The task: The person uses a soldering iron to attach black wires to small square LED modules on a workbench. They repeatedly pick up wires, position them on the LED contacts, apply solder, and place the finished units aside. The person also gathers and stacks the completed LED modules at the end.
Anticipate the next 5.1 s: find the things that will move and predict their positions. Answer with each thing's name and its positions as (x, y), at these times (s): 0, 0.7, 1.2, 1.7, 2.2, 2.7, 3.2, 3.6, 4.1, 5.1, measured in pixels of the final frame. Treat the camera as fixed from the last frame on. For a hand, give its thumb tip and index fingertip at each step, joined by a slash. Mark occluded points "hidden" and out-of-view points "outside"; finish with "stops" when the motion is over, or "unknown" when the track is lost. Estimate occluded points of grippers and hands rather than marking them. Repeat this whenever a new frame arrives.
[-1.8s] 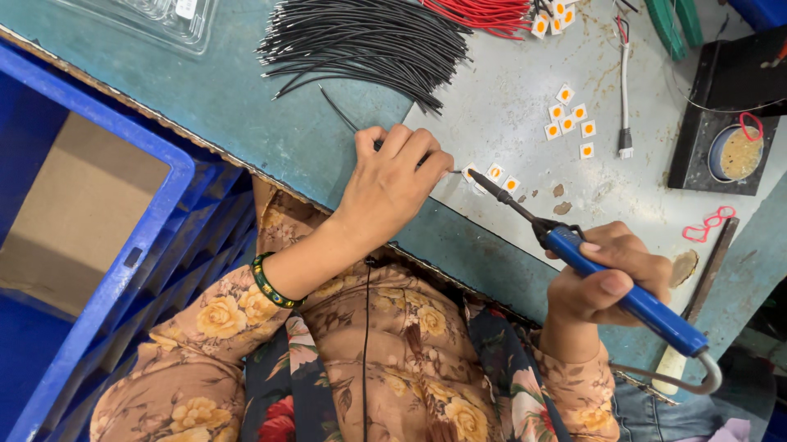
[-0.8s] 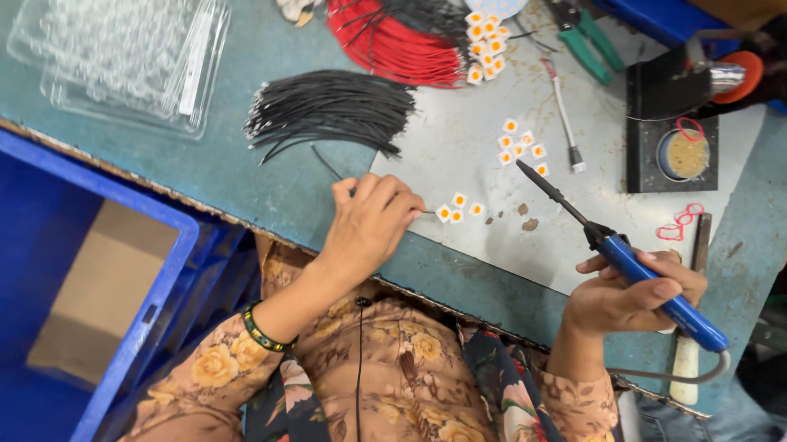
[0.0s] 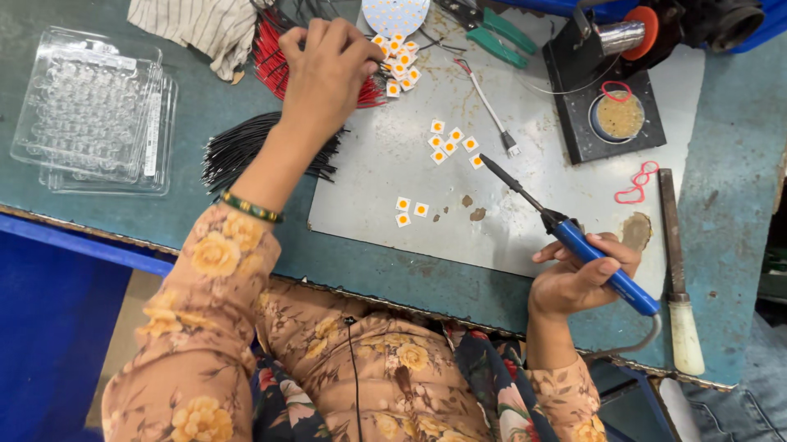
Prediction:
blue soldering iron: (568, 233) (559, 227) (556, 227) (552, 228) (550, 228) (553, 229) (549, 231) (550, 233) (504, 269) (460, 266)
black wire: hidden hidden hidden hidden hidden hidden (254, 193) (228, 165) (307, 231) (311, 235)
square LED module: (402, 220) (402, 220) (402, 220) (389, 223) (391, 229) stops
left hand: (374, 65)/(377, 55) (388, 225)/(400, 211) (373, 230)/(373, 217) (381, 234)/(382, 216) (391, 234)/(379, 217) (379, 213)/(378, 196) (313, 185)/(308, 178) (271, 154)/(272, 150) (363, 239)/(358, 232) (365, 233)/(365, 229)
right hand: (614, 270)/(600, 241) (607, 257)/(587, 237) (604, 257)/(587, 238) (598, 256)/(582, 239) (598, 255)/(585, 236) (602, 258)/(584, 239) (597, 257)/(579, 241) (603, 261)/(582, 244) (551, 284)/(541, 266) (481, 279)/(490, 260)

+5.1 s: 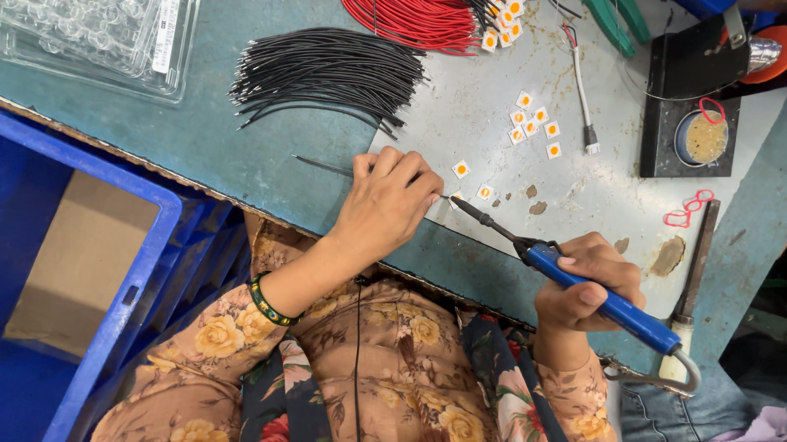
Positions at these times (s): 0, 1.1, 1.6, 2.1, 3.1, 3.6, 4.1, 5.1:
blue soldering iron: (555, 265) (549, 269) (545, 268) (535, 270) (596, 254) (637, 240) (643, 239) (635, 243)
black wire: (369, 179) (372, 182) (371, 183) (371, 184) (376, 189) outside hidden hidden
square LED module: (456, 199) (456, 199) (456, 199) (456, 199) (460, 206) (521, 20) (502, 48) (502, 48)
left hand: (434, 194)/(436, 190) (437, 199)/(438, 192) (438, 201)/(439, 191) (433, 202)/(437, 194) (439, 203)/(442, 195) (492, 4)/outside (483, 64)/(486, 38) (413, 114)/(417, 102)
right hand: (594, 291)/(585, 265) (590, 293)/(583, 267) (584, 287)/(576, 266) (558, 282)/(559, 267) (635, 294)/(636, 254) (670, 295)/(664, 256) (678, 292)/(667, 251) (677, 296)/(662, 259)

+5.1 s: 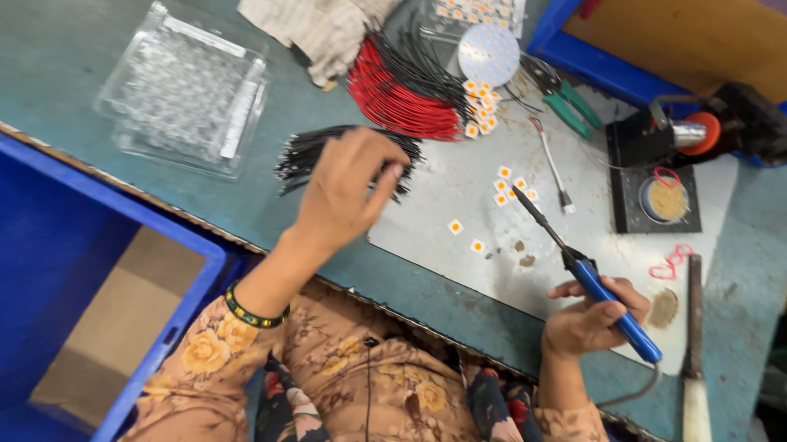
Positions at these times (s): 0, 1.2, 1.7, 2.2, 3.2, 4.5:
blue soldering iron: (584, 271) (542, 287) (531, 280) stops
black wire: (350, 169) (358, 206) hidden hidden (357, 210) (357, 215)
left hand: (393, 174)/(395, 165) (426, 233)/(426, 228) unknown
right hand: (619, 311)/(612, 286) (586, 306)/(574, 291) (563, 297)/(559, 280) (554, 295)/(551, 280) (551, 296)/(549, 282) (554, 288)/(553, 280)

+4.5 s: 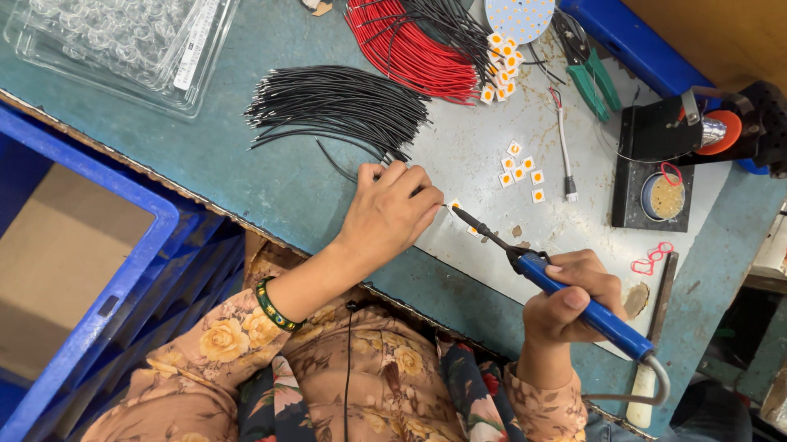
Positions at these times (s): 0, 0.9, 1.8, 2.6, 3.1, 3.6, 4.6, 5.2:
blue soldering iron: (542, 275) (625, 295) (633, 298) (623, 295) (617, 288) (612, 288) (604, 286) (604, 289)
black wire: (371, 189) (445, 105) (419, 97) stops
black wire: hidden hidden hidden (372, 118) (415, 188) (413, 208) (391, 206) (409, 204)
square LED module: (455, 206) (511, 133) (487, 106) stops
square LED module: (473, 230) (473, 230) (473, 230) (473, 230) (473, 230) (458, 234) (451, 234) (451, 234)
left hand: (436, 209)/(436, 203) (493, 127)/(491, 119) (451, 203)/(459, 183) (411, 135)/(410, 128) (463, 218)/(462, 209) (458, 233)/(462, 226) (445, 235)/(447, 217) (448, 234)/(468, 229)
right hand: (580, 294)/(570, 277) (681, 345)/(646, 307) (685, 347)/(659, 314) (680, 349)/(646, 311) (678, 339)/(641, 306) (673, 336)/(635, 304) (664, 333)/(627, 303) (665, 333)/(629, 305)

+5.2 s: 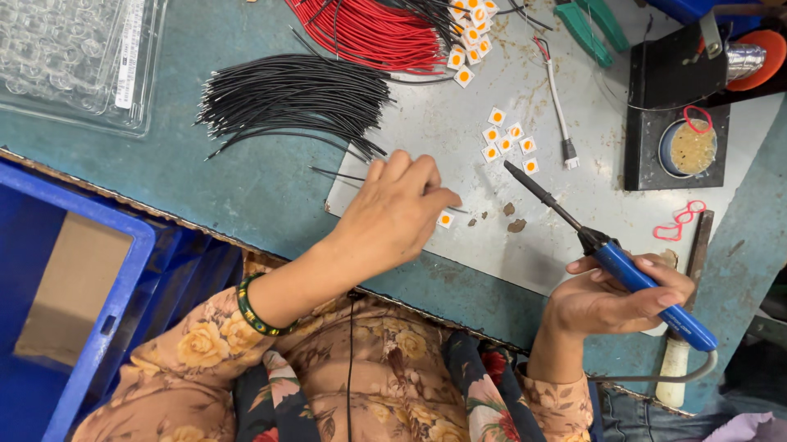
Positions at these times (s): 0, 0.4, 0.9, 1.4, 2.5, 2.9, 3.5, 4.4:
blue soldering iron: (610, 255) (595, 270) (559, 286) (536, 284) (530, 284) (524, 287) (519, 283) (541, 281)
black wire: (389, 188) (363, 200) (354, 227) stops
left hand: (433, 214)/(453, 206) (423, 216)/(428, 207) (417, 227)/(413, 221) (415, 230)/(414, 221) (418, 230)/(413, 223) (417, 229)/(413, 224) (415, 226)/(408, 225) (416, 227)/(407, 226)
right hand: (678, 296)/(641, 269) (680, 302)/(633, 279) (616, 316)/(596, 292) (575, 314)/(566, 282) (570, 312)/(561, 281) (552, 312)/(546, 279) (542, 296)/(542, 273) (583, 314)/(577, 281)

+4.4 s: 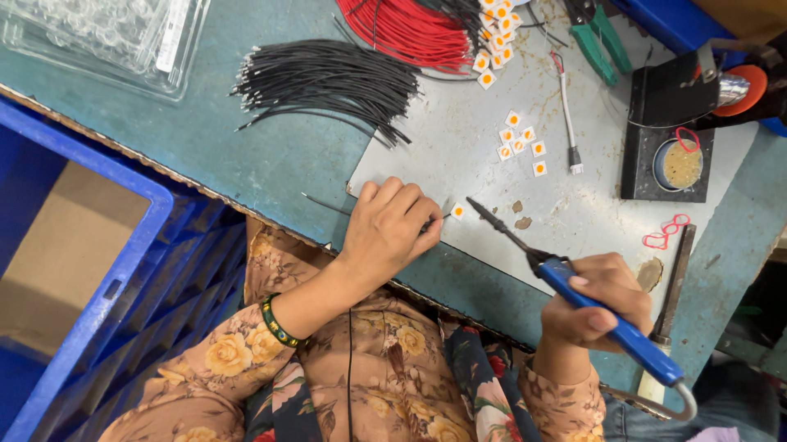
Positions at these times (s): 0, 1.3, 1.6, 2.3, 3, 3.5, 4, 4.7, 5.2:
blue soldering iron: (563, 281) (704, 257) (721, 258) (719, 265) (681, 244) (674, 238) (674, 231) (671, 230) (659, 229)
black wire: hidden hidden hidden hidden (350, 116) (404, 145) (443, 209) (418, 204) (428, 170)
square LED module: (539, 149) (539, 149) (539, 149) (517, 187) (493, 207) stops
square LED module: (539, 168) (539, 168) (539, 168) (524, 203) (501, 233) (501, 233) (496, 226) (486, 219) (482, 221)
left hand: (438, 220)/(430, 218) (556, 169)/(583, 153) (536, 173)/(564, 174) (536, 229)/(549, 213) (409, 141)/(411, 126) (464, 161)/(466, 148) (492, 238)/(501, 222) (484, 230)/(488, 207) (480, 196)/(485, 196)
right hand: (607, 315)/(597, 284) (747, 315)/(714, 273) (757, 312)/(722, 267) (750, 321)/(724, 272) (729, 300)/(693, 261) (724, 294)/(686, 253) (723, 287)/(694, 245) (723, 286)/(690, 243) (723, 282)/(678, 242)

